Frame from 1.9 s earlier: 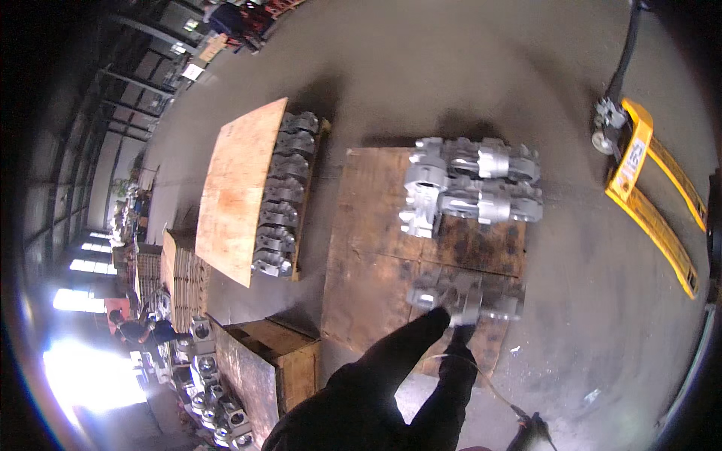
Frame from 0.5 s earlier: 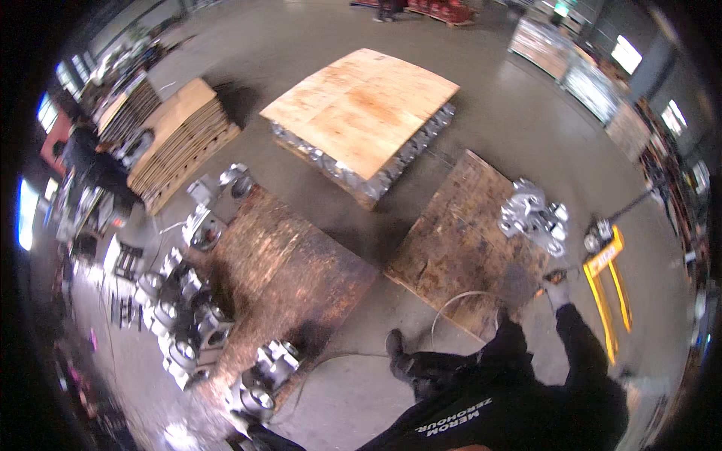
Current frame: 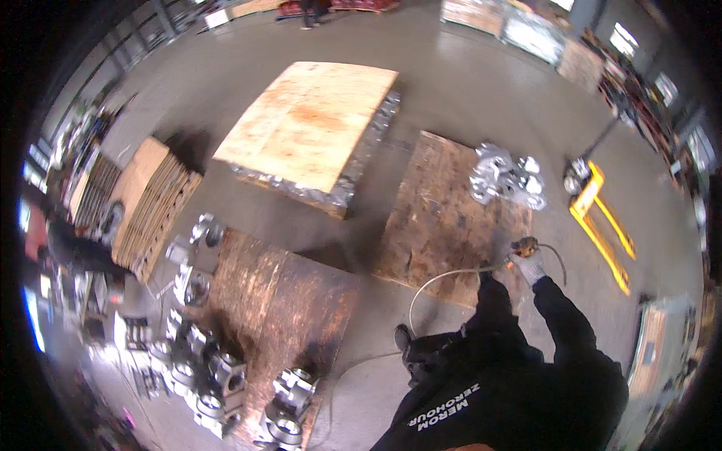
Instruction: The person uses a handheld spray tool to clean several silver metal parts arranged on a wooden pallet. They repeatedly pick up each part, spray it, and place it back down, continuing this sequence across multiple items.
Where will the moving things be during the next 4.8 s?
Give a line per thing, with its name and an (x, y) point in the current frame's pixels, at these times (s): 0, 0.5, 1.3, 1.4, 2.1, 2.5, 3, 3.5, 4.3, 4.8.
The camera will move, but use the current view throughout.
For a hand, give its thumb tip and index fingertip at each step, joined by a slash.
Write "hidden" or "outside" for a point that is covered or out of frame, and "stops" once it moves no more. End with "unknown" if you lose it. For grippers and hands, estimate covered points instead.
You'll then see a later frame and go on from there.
air blow gun with long curved nozzle: (523, 247) (546, 238) (561, 237) (562, 240) (560, 246) (556, 235) (551, 237) (532, 240) (396, 298) (368, 350)
silver metal casting: (489, 175) (489, 175) (483, 164) (485, 168) (451, 166) (467, 183) (434, 226) (321, 295) (309, 317) (309, 317)
left hand: (240, 413)/(233, 416) (389, 265)/(385, 262) (479, 163)/(486, 168) (481, 166)/(488, 167) (450, 164)/(444, 165) (465, 179)/(465, 184) (415, 226)/(417, 231) (320, 295)/(318, 299) (339, 427)/(332, 424) outside
right hand: (507, 256)/(512, 246) (534, 241)/(537, 238) (556, 236)/(561, 238) (558, 239)/(563, 241) (554, 245)/(559, 244) (553, 234)/(555, 237) (546, 230)/(548, 238) (517, 243)/(527, 234) (392, 305)/(399, 293) (361, 361)/(371, 341)

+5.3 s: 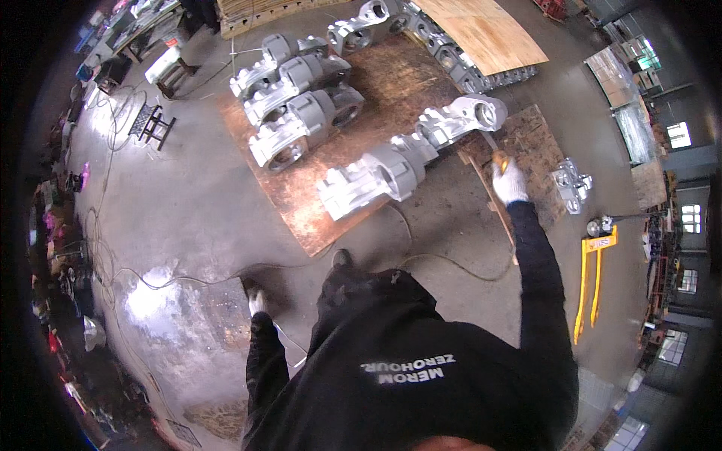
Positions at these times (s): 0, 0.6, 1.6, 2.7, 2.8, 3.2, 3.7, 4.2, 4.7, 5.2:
air blow gun with long curved nozzle: (501, 162) (423, 253) (382, 321) (351, 293) (352, 302) (343, 282) (363, 299) (365, 283) (391, 271) (377, 271)
silver metal casting: (378, 176) (378, 176) (378, 176) (395, 178) stops
left hand: (257, 288)/(261, 290) (257, 291)/(258, 290) (378, 183)/(380, 164) (405, 187)/(402, 157) (406, 185)/(404, 155) (403, 178)/(405, 146) (402, 184)/(399, 157) (402, 183)/(400, 155) (400, 186)/(397, 160) (394, 182)/(407, 145)
right hand: (495, 163)/(505, 163) (418, 261)/(435, 248) (374, 313)/(373, 310) (353, 291)/(343, 290) (349, 296)/(343, 299) (345, 276)/(335, 281) (360, 291)/(351, 292) (366, 278)/(360, 276) (391, 264)/(377, 272) (378, 266)/(367, 268)

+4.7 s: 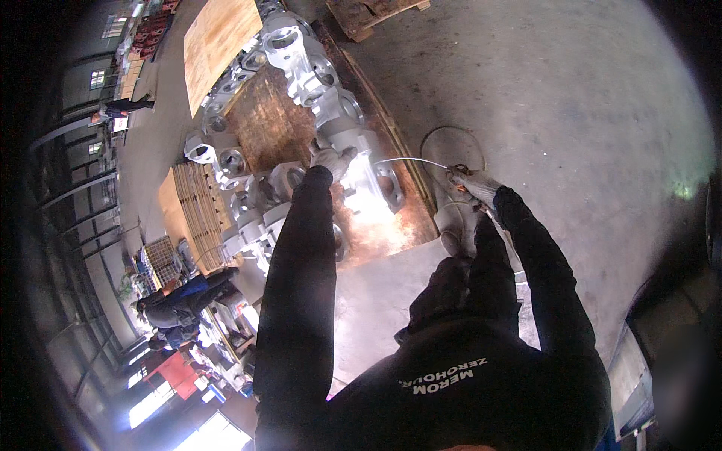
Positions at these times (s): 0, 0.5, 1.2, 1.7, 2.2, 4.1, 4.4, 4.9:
air blow gun with long curved nozzle: (457, 175) (462, 183) (460, 172) (454, 173) (484, 193) (421, 130) (389, 119) (412, 92)
silver metal casting: (352, 149) (355, 147) (353, 147) (352, 148) (353, 147) (349, 140) (337, 148) (344, 135)
left hand: (355, 149)/(331, 146) (352, 154)/(312, 138) (348, 161)/(308, 138) (346, 161)/(308, 139) (359, 148)/(325, 134) (337, 135)/(314, 134) (330, 136)/(307, 136) (342, 126)/(320, 133)
right hand: (447, 174)/(455, 191) (455, 180)/(456, 192) (451, 171)/(457, 185) (449, 172)/(454, 183) (480, 191)/(482, 199) (417, 133)/(424, 128) (390, 117)/(401, 118) (408, 102)/(408, 96)

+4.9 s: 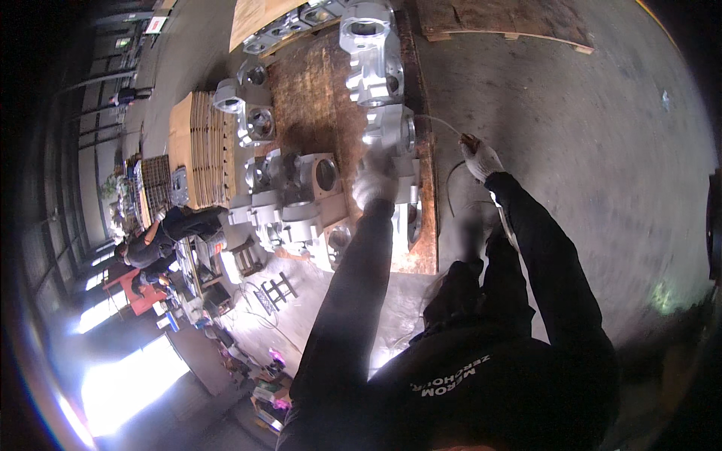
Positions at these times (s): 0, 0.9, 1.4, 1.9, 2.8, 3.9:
air blow gun with long curved nozzle: (469, 143) (478, 190) (464, 186) (465, 153) (483, 170) (475, 160)
right hand: (461, 152)/(464, 145) (476, 183)/(470, 191) (459, 182)/(458, 196) (458, 162)/(457, 155) (480, 174)/(477, 184) (468, 159)/(470, 170)

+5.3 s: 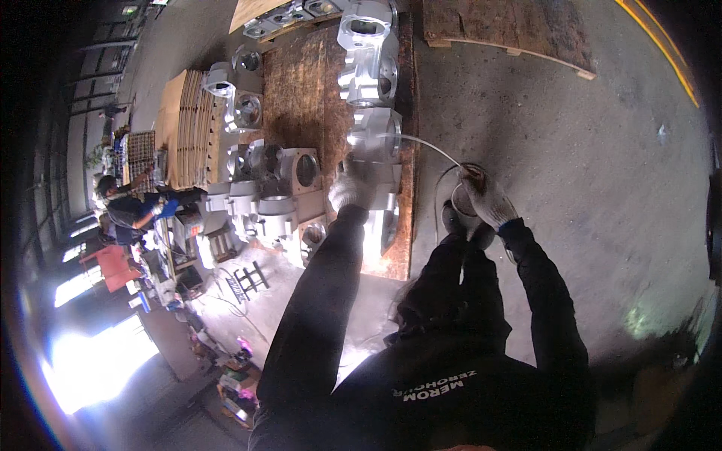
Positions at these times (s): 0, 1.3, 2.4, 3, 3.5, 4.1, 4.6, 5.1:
air blow gun with long curved nozzle: (472, 177) (523, 243) (468, 264) (466, 276) (532, 274) (525, 263) (522, 259) (510, 248)
silver metal casting: (376, 176) (381, 186) (378, 228) (383, 222) (382, 225) (380, 218) stops
left hand: (370, 164)/(345, 152) (352, 196)/(364, 191) (370, 268)/(350, 225) (375, 262)/(353, 215) (378, 259)/(353, 211) (363, 264)/(336, 219) (360, 266)/(332, 222) (357, 269)/(332, 224)
right hand: (470, 178)/(470, 169) (522, 243)/(522, 238) (462, 265)/(458, 270) (460, 286)/(465, 276) (519, 280)/(517, 272) (517, 262)/(517, 277) (519, 256)/(519, 270) (505, 245)/(506, 259)

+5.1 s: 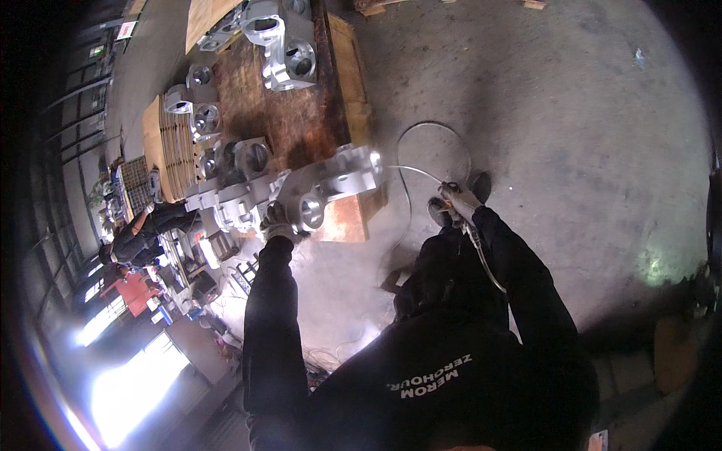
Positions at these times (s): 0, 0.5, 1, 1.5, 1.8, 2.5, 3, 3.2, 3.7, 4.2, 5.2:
air blow gun with long curved nozzle: (449, 191) (456, 193) (441, 173) (471, 174) (477, 177) (459, 182) (428, 182) (381, 197) (423, 218) (416, 207) (413, 210)
left hand: (308, 240)/(279, 204) (305, 243)/(275, 209) (309, 242)/(278, 206) (311, 242)/(280, 208) (312, 240)/(282, 205) (296, 204)/(291, 205) (288, 191)/(289, 199) (289, 190)/(289, 194) (290, 191)/(259, 188) (290, 203)/(270, 198) (286, 207)/(262, 202)
right hand: (442, 189)/(448, 204) (446, 193)/(446, 193) (435, 177)/(437, 175) (458, 176)/(459, 185) (470, 179)/(474, 192) (452, 179)/(455, 177) (417, 194)/(417, 185) (383, 195)/(388, 188) (417, 205)/(426, 209) (408, 207)/(418, 217) (405, 218)/(411, 213)

